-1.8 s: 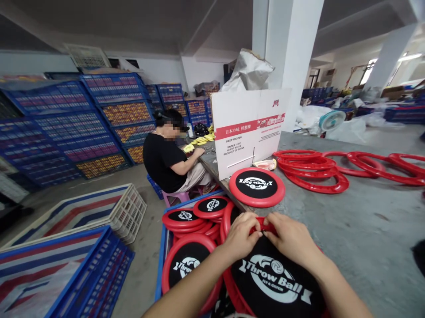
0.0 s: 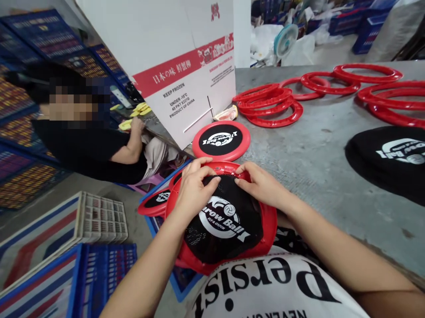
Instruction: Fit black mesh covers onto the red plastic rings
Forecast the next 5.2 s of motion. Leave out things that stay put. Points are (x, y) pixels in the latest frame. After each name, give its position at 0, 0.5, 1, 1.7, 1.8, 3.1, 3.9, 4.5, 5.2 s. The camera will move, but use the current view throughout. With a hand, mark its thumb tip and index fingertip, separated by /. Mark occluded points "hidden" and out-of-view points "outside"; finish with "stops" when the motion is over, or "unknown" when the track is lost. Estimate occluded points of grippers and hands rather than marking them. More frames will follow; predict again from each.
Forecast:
red plastic ring with black mesh cover: (221, 216) (233, 220) (236, 220) (237, 218) (237, 217) (243, 215) (244, 219) stops
left hand: (217, 177)/(216, 180) (229, 182)/(230, 183) (236, 180)/(236, 181) (236, 174)/(235, 179) (235, 174)/(235, 179) (235, 173)/(235, 178) (234, 173)/(234, 180) (234, 173)/(235, 180) (238, 173)/(238, 178)
right hand: (237, 180)/(237, 176) (242, 179)/(244, 182) (247, 178)/(248, 183) (250, 176)/(250, 179) (249, 176)/(250, 178) (245, 174)/(246, 176) (248, 175)/(252, 178) (249, 173)/(254, 179) (251, 173)/(257, 178)

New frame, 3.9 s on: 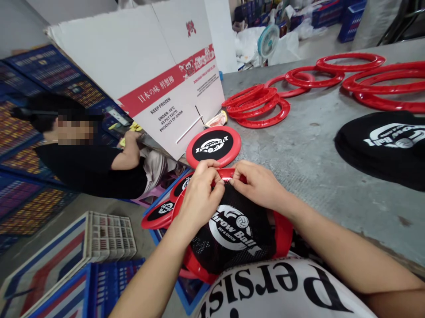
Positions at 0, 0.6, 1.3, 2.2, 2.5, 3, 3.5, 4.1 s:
red plastic ring with black mesh cover: (232, 225) (234, 227) (237, 223) (240, 217) (243, 219) (246, 218) (247, 221) (249, 218)
left hand: (220, 180)/(219, 188) (220, 180)/(220, 187) (226, 179)/(224, 184) (229, 179)/(228, 182) (232, 181)/(231, 184) (236, 176)/(235, 181) (235, 175)/(235, 182) (244, 182)/(236, 184)
right hand: (235, 180)/(238, 183) (235, 178)/(241, 183) (238, 177)/(244, 182) (249, 171)/(242, 168) (244, 175)/(241, 175) (245, 175)/(247, 178) (248, 176)/(249, 178) (252, 173)/(254, 176)

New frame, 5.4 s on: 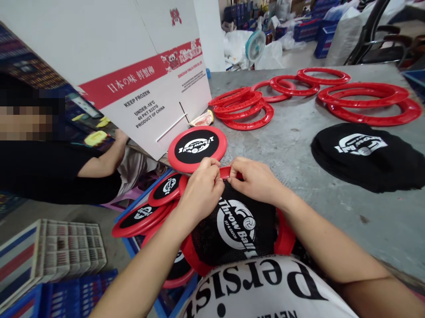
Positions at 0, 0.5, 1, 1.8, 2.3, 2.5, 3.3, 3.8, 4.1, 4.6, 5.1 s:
red plastic ring with black mesh cover: (236, 224) (235, 224) (236, 223) (240, 222) (245, 225) (248, 227) (248, 224) (247, 225) (248, 224) (254, 216) (257, 212)
left hand: (218, 178)/(219, 185) (220, 177)/(216, 184) (219, 188)/(213, 189) (225, 186)/(218, 189) (222, 182)/(220, 189) (227, 184)/(226, 191) (227, 181)/(226, 187) (227, 179)/(226, 187) (228, 179)/(230, 181) (235, 181)/(233, 178) (237, 179)/(236, 181)
right hand: (232, 177)/(235, 181) (235, 177)/(237, 180) (237, 176)/(239, 178) (240, 176)/(243, 178) (243, 174)/(240, 173) (238, 178)/(235, 180) (239, 178)/(242, 182) (240, 177)/(243, 181) (242, 176)/(244, 179) (254, 172)/(249, 170) (249, 176)/(249, 176)

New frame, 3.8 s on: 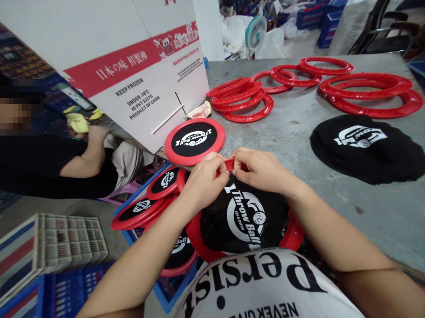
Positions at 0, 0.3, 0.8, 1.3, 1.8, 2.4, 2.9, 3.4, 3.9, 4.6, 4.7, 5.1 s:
red plastic ring with black mesh cover: (244, 216) (245, 215) (251, 208) (254, 204) (251, 204) (253, 208) (252, 210) (254, 209) (255, 211) (257, 211) (258, 212) (261, 212)
left hand: (224, 171)/(223, 179) (225, 171)/(227, 173) (232, 173)/(231, 170) (235, 171)/(233, 173) (237, 170)/(234, 173) (235, 170)/(232, 175) (230, 170)/(228, 173) (242, 175)/(231, 178) (236, 178)/(231, 177) (232, 183)/(237, 182) (234, 184)/(238, 180) (245, 188)/(241, 175)
right hand: (238, 169)/(241, 172) (239, 168)/(242, 171) (252, 164)/(247, 162) (247, 169)/(247, 168) (245, 169)/(243, 169) (244, 167)/(245, 168) (242, 164)/(243, 167) (247, 162)/(245, 164) (248, 164)/(244, 163) (240, 172)/(245, 173) (241, 173)/(246, 173) (245, 174)/(249, 174)

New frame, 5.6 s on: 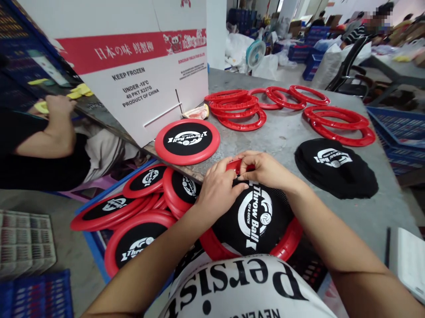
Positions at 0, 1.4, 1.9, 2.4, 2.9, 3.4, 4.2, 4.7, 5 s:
red plastic ring with black mesh cover: (250, 215) (252, 213) (253, 216) (255, 215) stops
left hand: (243, 184)/(237, 181) (234, 172)/(235, 178) (232, 172)/(234, 178) (240, 183)/(237, 185) (231, 178)/(232, 183) stops
right hand: (239, 177)/(243, 177) (244, 172)/(241, 172) (242, 169)/(242, 173) (248, 170)/(248, 173) (247, 171)/(244, 171) (242, 174)/(241, 178) stops

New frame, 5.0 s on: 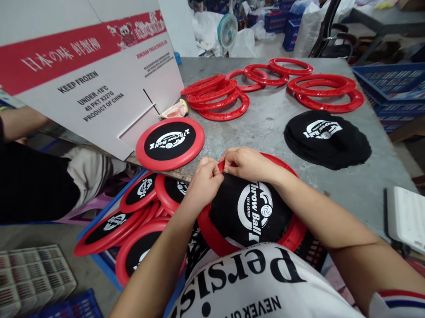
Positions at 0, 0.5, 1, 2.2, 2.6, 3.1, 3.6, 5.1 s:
red plastic ring with black mesh cover: (252, 207) (252, 206) (259, 198) (218, 210) (224, 212) (229, 212) (229, 213) (224, 216)
left hand: (218, 175)/(217, 179) (221, 173)/(218, 178) (217, 185)/(222, 183) (203, 170)/(200, 175) (211, 173)/(210, 176) (218, 170)/(216, 176) (215, 169)/(214, 175) (203, 176)/(202, 182)
right hand: (228, 167)/(228, 171) (229, 165)/(229, 169) (243, 161)/(235, 155) (220, 171)/(218, 164) (220, 169)/(218, 169) (227, 167)/(227, 170) (227, 166)/(228, 170) (214, 167)/(210, 168)

